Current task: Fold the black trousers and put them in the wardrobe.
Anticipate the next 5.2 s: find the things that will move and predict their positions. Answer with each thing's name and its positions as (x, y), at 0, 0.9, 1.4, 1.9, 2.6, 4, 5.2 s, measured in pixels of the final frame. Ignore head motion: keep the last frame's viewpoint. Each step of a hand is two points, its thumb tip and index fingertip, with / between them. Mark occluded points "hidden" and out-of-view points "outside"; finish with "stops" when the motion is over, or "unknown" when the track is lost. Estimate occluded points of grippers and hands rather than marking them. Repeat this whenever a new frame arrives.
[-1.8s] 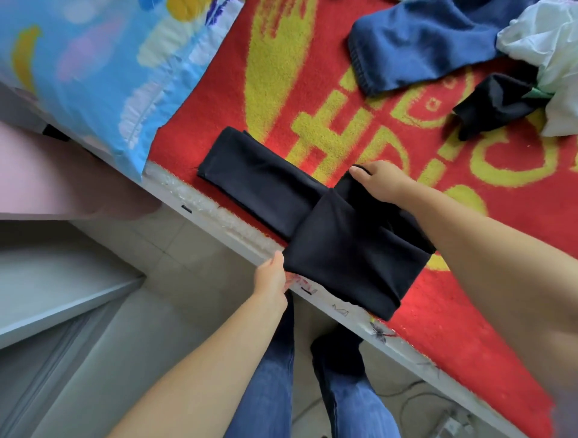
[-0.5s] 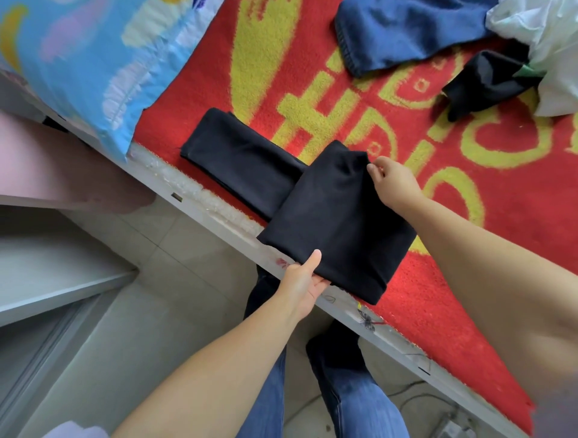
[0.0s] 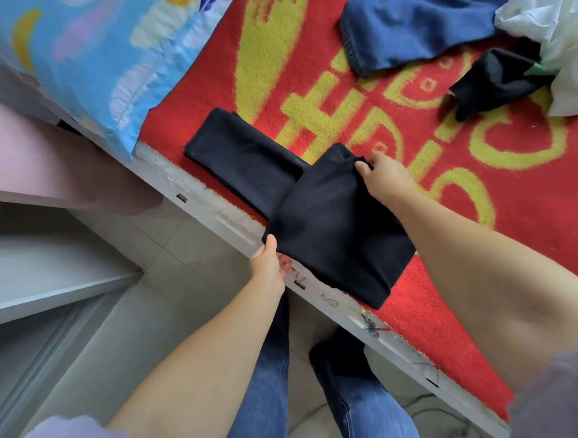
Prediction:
black trousers: (321, 212) (299, 192) (235, 148) (233, 149) (226, 141) outside outside
left hand: (274, 236)/(281, 242) (359, 249)/(346, 218) (164, 109)/(170, 107) (231, 154)/(206, 131) (266, 193)/(238, 150) outside outside
right hand: (360, 162)/(369, 168) (384, 199)/(361, 198) (214, 94)/(210, 80) (261, 145)/(244, 119) (288, 154)/(246, 145) outside outside

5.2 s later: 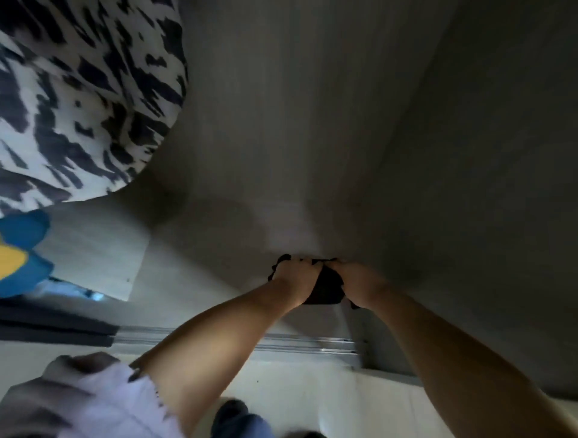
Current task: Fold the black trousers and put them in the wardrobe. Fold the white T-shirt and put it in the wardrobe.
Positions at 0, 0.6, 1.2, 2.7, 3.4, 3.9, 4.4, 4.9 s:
black trousers: (321, 283) (335, 269) (336, 272) hidden hidden hidden hidden hidden
left hand: (309, 277)/(315, 259) (319, 297)/(333, 276) (321, 248)/(313, 244) unknown
right hand: (332, 273)/(322, 259) (350, 300)/(339, 278) (352, 268)/(356, 249) unknown

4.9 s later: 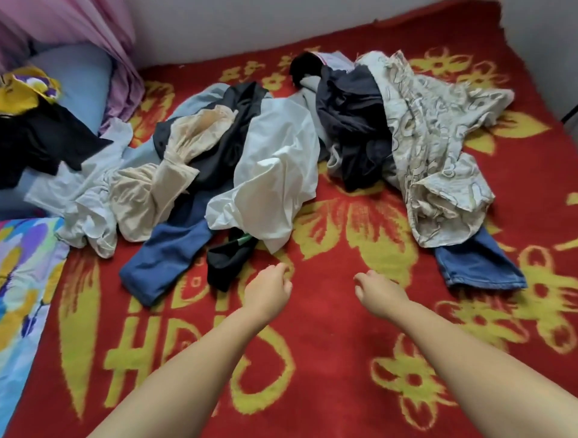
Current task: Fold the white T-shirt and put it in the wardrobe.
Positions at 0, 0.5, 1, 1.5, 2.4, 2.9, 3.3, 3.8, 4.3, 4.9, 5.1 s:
white T-shirt with grey lettering: (269, 176) (276, 176) (264, 195) (167, 235) hidden hidden (135, 192) hidden hidden hidden hidden
left hand: (286, 275)/(287, 268) (259, 196)/(255, 190) (276, 234)/(266, 247) outside unknown
right hand: (355, 282)/(355, 275) (347, 294)/(346, 273) (348, 291)/(348, 264) (294, 273)/(296, 178) unknown

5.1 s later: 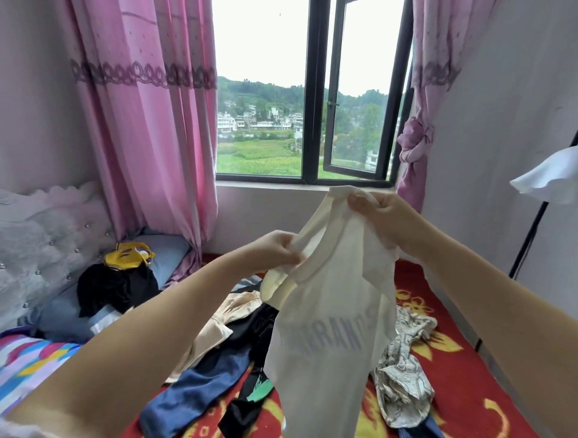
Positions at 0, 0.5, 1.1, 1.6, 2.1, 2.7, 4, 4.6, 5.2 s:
white T-shirt with grey lettering: (330, 321) (319, 332) (333, 332) (326, 337) (319, 362) (319, 340) (349, 289) (284, 419) outside
left hand: (303, 259)/(301, 260) (263, 226)/(236, 235) (270, 243)/(276, 244) (259, 242)/(256, 249) (311, 243)/(312, 248) (320, 257)/(319, 248) (311, 189)/(317, 199) outside outside
right hand: (346, 196)/(347, 216) (385, 219)/(387, 235) (400, 219)/(398, 230) (394, 218)/(389, 229) (315, 226)/(318, 238) (345, 247)/(321, 249) (398, 210)/(392, 218) outside outside

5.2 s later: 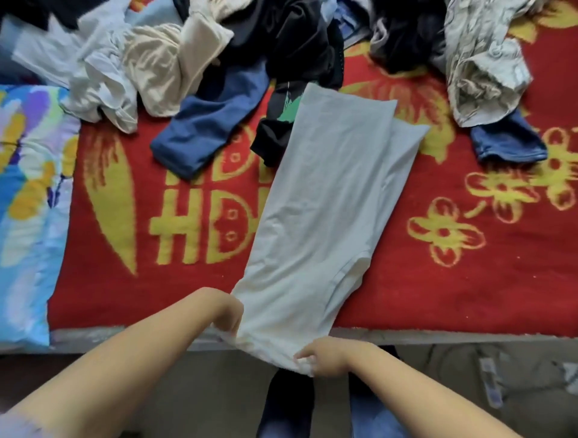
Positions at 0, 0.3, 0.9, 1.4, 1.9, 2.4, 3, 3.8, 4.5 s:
white T-shirt with grey lettering: (321, 226) (326, 217) (323, 200) (323, 196) (324, 197) (335, 204) (337, 196) (330, 215) (340, 197)
left hand: (220, 321)/(224, 336) (307, 269)/(315, 275) (348, 258)/(355, 263) (349, 244)/(348, 256) (353, 251)/(358, 252) (370, 261)/(375, 270) (278, 292)/(275, 289) (254, 332)/(260, 328) (264, 226)/(268, 226)
right hand: (313, 364)/(297, 357) (379, 247)/(363, 246) (390, 109)/(379, 110) (379, 106)/(379, 108) (385, 115)/(394, 116) (417, 109)/(424, 113) (350, 248)/(343, 253) (314, 317)/(314, 321) (359, 267)/(356, 260)

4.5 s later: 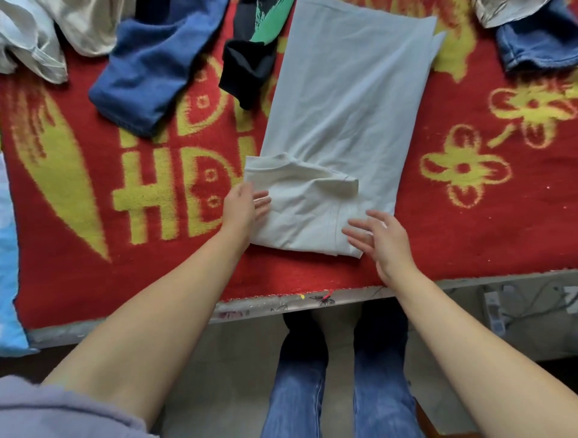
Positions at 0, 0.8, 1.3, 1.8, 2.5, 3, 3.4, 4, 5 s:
white T-shirt with grey lettering: (339, 140) (336, 142) (338, 135) (344, 201) (339, 188) (339, 184) (347, 169) (335, 165) (273, 120)
left hand: (250, 186)/(255, 186) (257, 160)/(254, 173) (258, 228)/(282, 198) (276, 251)/(286, 255) (270, 210)/(264, 213) (281, 255)/(307, 226) (291, 154)/(293, 158) (266, 140)/(260, 148) (216, 149)/(232, 85)
right hand: (368, 221)/(365, 214) (344, 184)/(348, 191) (336, 249)/(328, 208) (389, 260)/(396, 258) (397, 205)/(400, 209) (391, 255)/(354, 227) (400, 147)/(397, 146) (398, 116)/(406, 122) (343, 85)/(288, 77)

